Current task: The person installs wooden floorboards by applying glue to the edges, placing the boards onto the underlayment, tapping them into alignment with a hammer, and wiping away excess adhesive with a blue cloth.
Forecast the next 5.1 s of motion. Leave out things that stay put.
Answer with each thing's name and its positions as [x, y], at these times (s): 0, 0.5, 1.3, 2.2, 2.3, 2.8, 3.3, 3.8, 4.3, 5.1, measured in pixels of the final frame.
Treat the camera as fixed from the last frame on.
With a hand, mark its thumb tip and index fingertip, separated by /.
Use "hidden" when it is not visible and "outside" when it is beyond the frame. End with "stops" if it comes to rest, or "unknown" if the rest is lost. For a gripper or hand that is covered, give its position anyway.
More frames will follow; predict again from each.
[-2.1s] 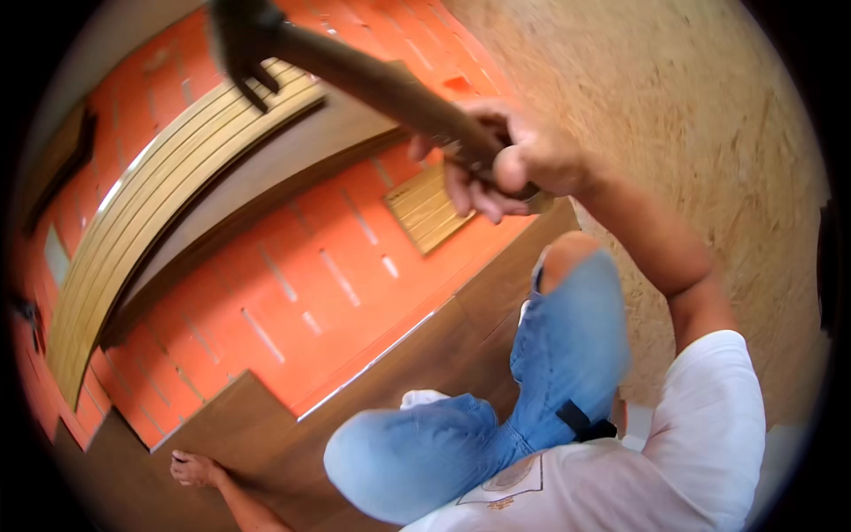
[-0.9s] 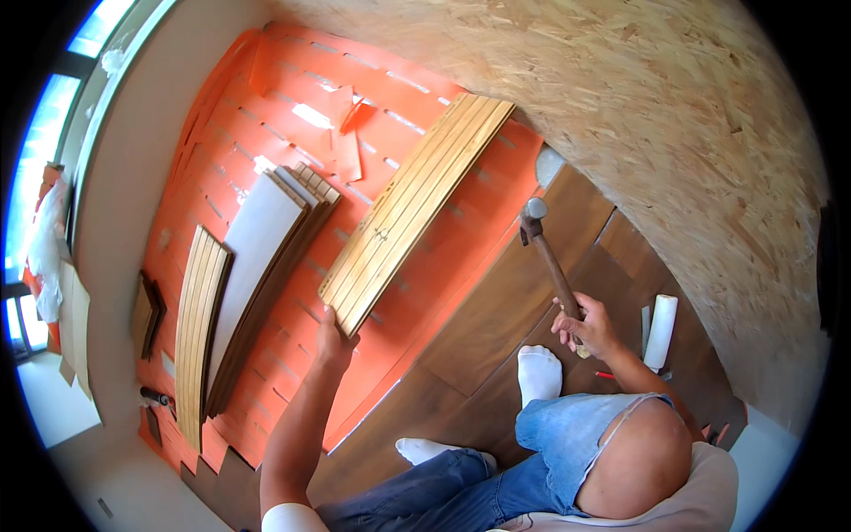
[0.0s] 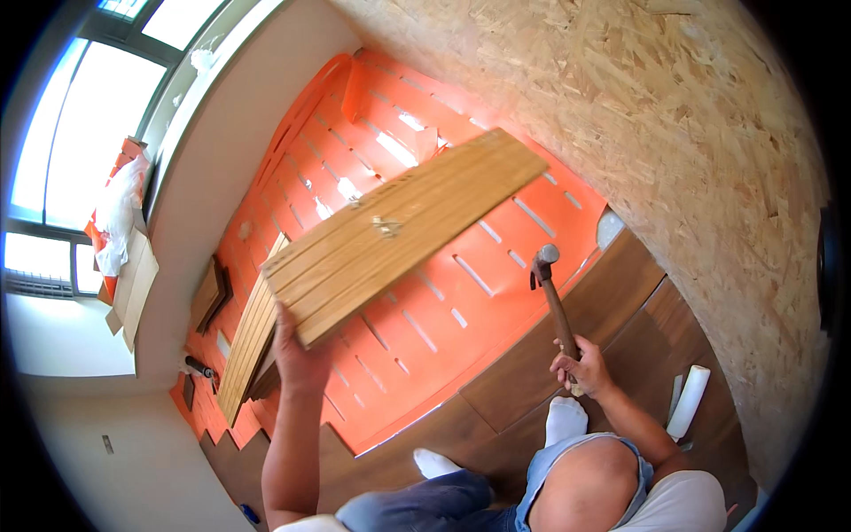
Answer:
claw hammer with wooden handle: [557, 314] [544, 306] [545, 335] [471, 315] [449, 315] [455, 325] [475, 324] [485, 309] [496, 291] [480, 311]
short grooved light wooden floorboard: [406, 229] [332, 146] [368, 142] stops
left hand: [276, 304]/[297, 282] [262, 204]/[275, 187] [284, 191]/[302, 191] [475, 293]/[478, 278] [462, 291]/[463, 278] [484, 309]/[479, 302] [504, 319]/[499, 305] [515, 304]/[508, 293] [525, 277]/[515, 270] [505, 303]/[498, 294]
right hand: [558, 357]/[558, 342] [543, 348]/[548, 334] [537, 378]/[547, 361] [455, 381]/[469, 358] [458, 387]/[467, 369] [563, 370]/[568, 355] [547, 386]/[557, 375] stops

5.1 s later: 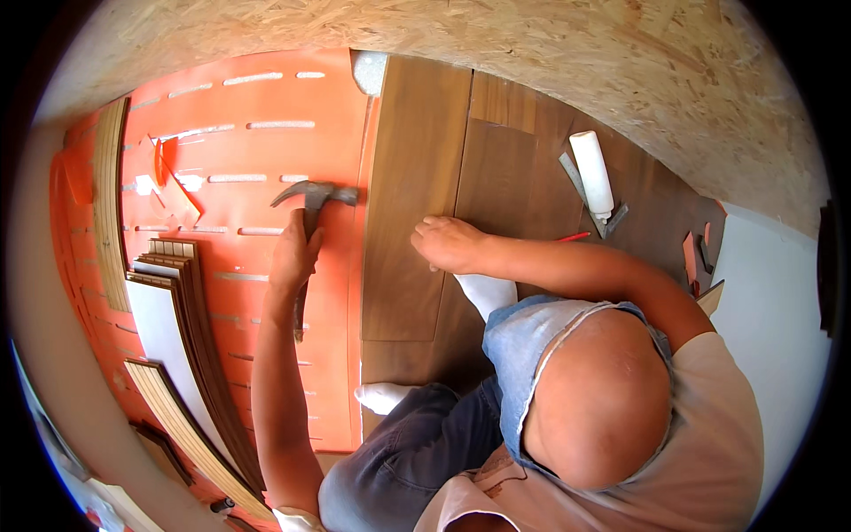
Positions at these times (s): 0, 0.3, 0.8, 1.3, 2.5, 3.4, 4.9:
claw hammer with wooden handle: [304, 257] [305, 285] [316, 307] [308, 307] [297, 205] [308, 215] [309, 261]
left hand: [319, 227]/[306, 226] [318, 254]/[305, 245] [326, 286]/[314, 279] [320, 275]/[310, 273] [317, 161]/[314, 172] [321, 171]/[317, 184] [320, 223]/[316, 233]
right hand: [434, 261]/[427, 243] [430, 260]/[420, 240] [439, 252]/[435, 236] [437, 254]/[432, 236] [420, 251]/[419, 247] stops

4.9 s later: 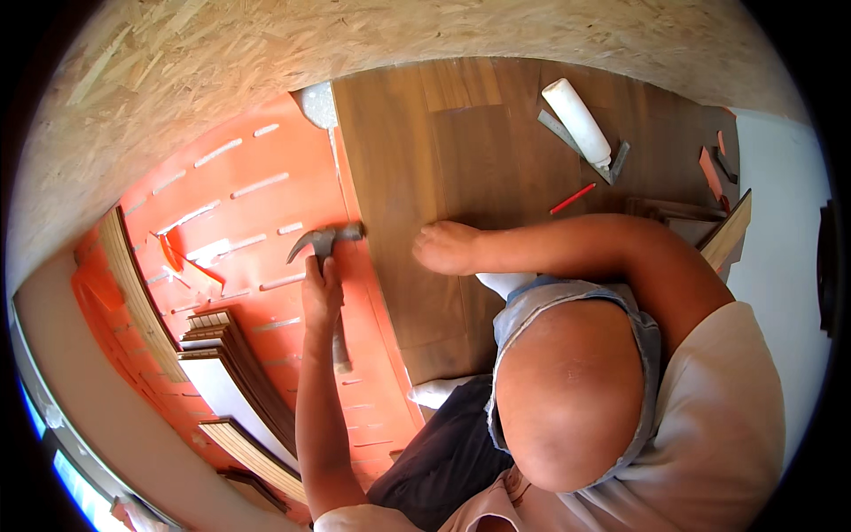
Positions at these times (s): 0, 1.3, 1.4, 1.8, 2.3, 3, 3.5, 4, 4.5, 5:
claw hammer with wooden handle: [331, 295] [328, 298] [327, 319] [347, 354] [354, 363] [360, 365] [344, 364] [319, 331] [324, 273] [269, 263]
left hand: [330, 258]/[330, 267] [328, 253]/[328, 263] [329, 273]/[329, 283] [349, 312]/[344, 321] [351, 322]/[351, 333] [357, 325]/[358, 333] [354, 340]/[341, 345] [320, 288]/[315, 294] [329, 230]/[319, 234] [268, 235]/[254, 243]
right hand: [433, 257]/[430, 251] [441, 257]/[433, 248] [442, 260]/[431, 246] [447, 255]/[438, 243] [445, 253]/[437, 240] [445, 249]/[442, 238] [446, 253]/[442, 240] [443, 257]/[437, 247] [438, 256]/[433, 250] [427, 265]/[426, 259]

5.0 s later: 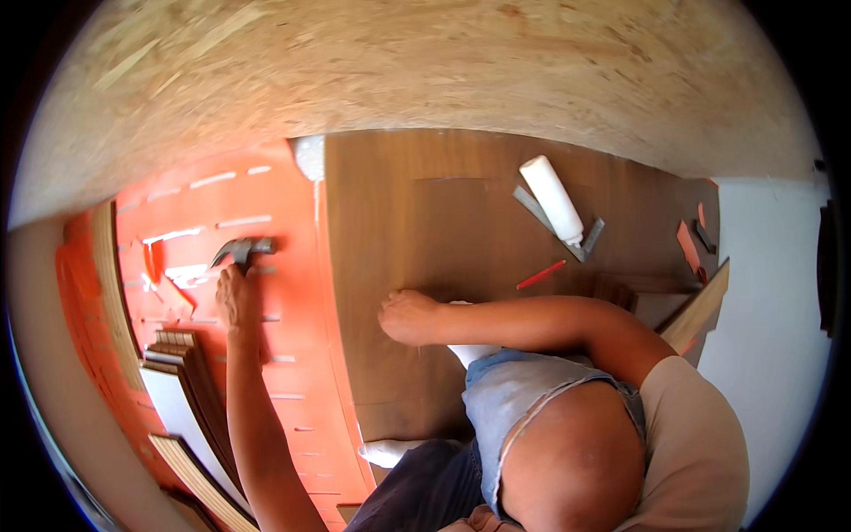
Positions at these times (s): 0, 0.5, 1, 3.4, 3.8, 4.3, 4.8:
left hand: [252, 268]/[237, 273] [252, 353]/[238, 338] [202, 482]/[189, 437] [347, 530]/[344, 527] outside outside outside
right hand: [398, 325]/[399, 321] [398, 306]/[399, 303] [392, 320]/[387, 317] outside outside outside outside

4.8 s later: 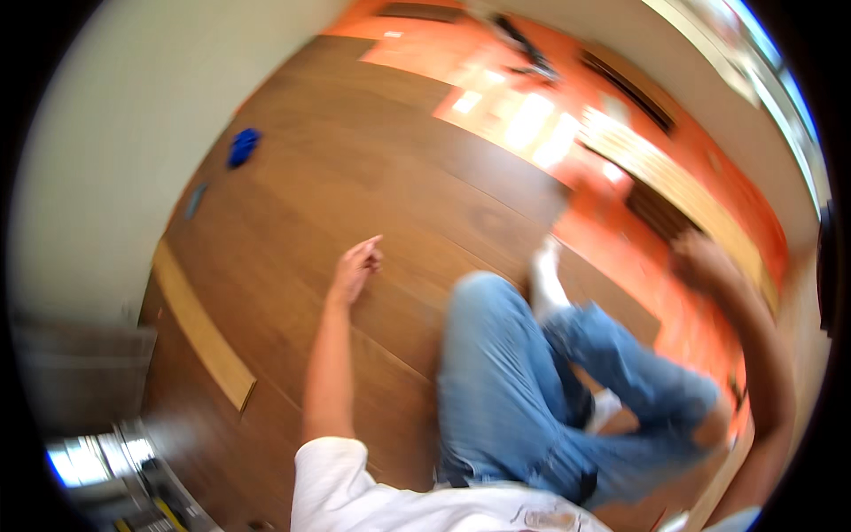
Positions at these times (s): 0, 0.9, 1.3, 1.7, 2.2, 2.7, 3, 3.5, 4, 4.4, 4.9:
blue cloth: [243, 146] [242, 155] [256, 160] [324, 208] [341, 226] [649, 173] [741, 408] [693, 495] [701, 483] [697, 470] [690, 469]
left hand: [374, 238]/[384, 232] [275, 245]/[281, 214] [272, 245]/[277, 217] [311, 211]/[309, 195] [342, 207]/[336, 200] [684, 176]/[705, 186] [751, 390]/[743, 384] [590, 183]/[573, 190] [532, 268]/[522, 275] [577, 244]/[565, 248] [596, 269]/[589, 265]
right hand: [692, 256]/[694, 254] [257, 172]/[247, 160] [287, 194]/[284, 187] [362, 248]/[351, 235] [340, 239]/[343, 239] [664, 181]/[662, 145] [743, 423]/[754, 410] [697, 486]/[697, 490] [697, 469]/[705, 467] [688, 460]/[697, 450] [683, 474]/[692, 463]

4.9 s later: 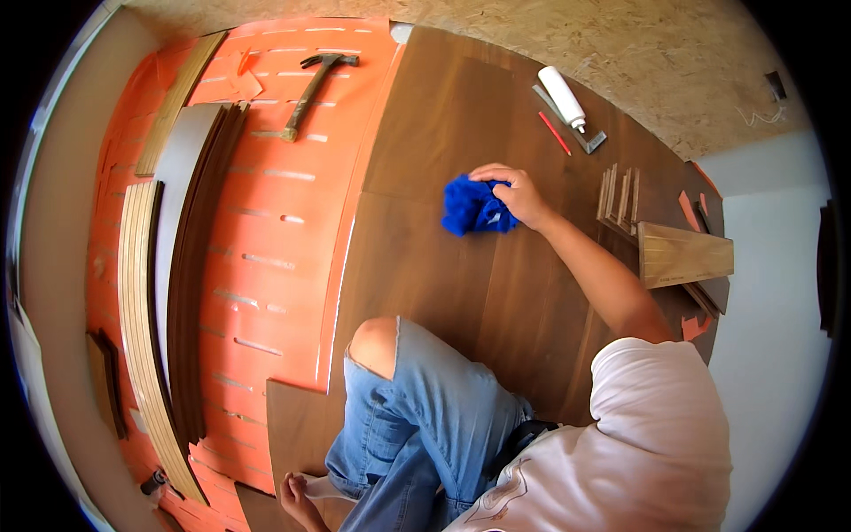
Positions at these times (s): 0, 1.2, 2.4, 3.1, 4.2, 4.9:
blue cloth: [479, 205] [474, 161] [555, 204] [558, 110] [458, 90] [541, 179]
left hand: [292, 478]/[291, 472] [299, 469]/[299, 464] [330, 479]/[328, 447] [323, 422]/[322, 389] [286, 328]/[279, 307] [363, 329]/[355, 316]
right hand: [488, 201]/[468, 182] [464, 177]/[447, 162] [577, 238]/[559, 213] [560, 101]/[540, 84] [460, 74]/[461, 58] [534, 160]/[524, 145]

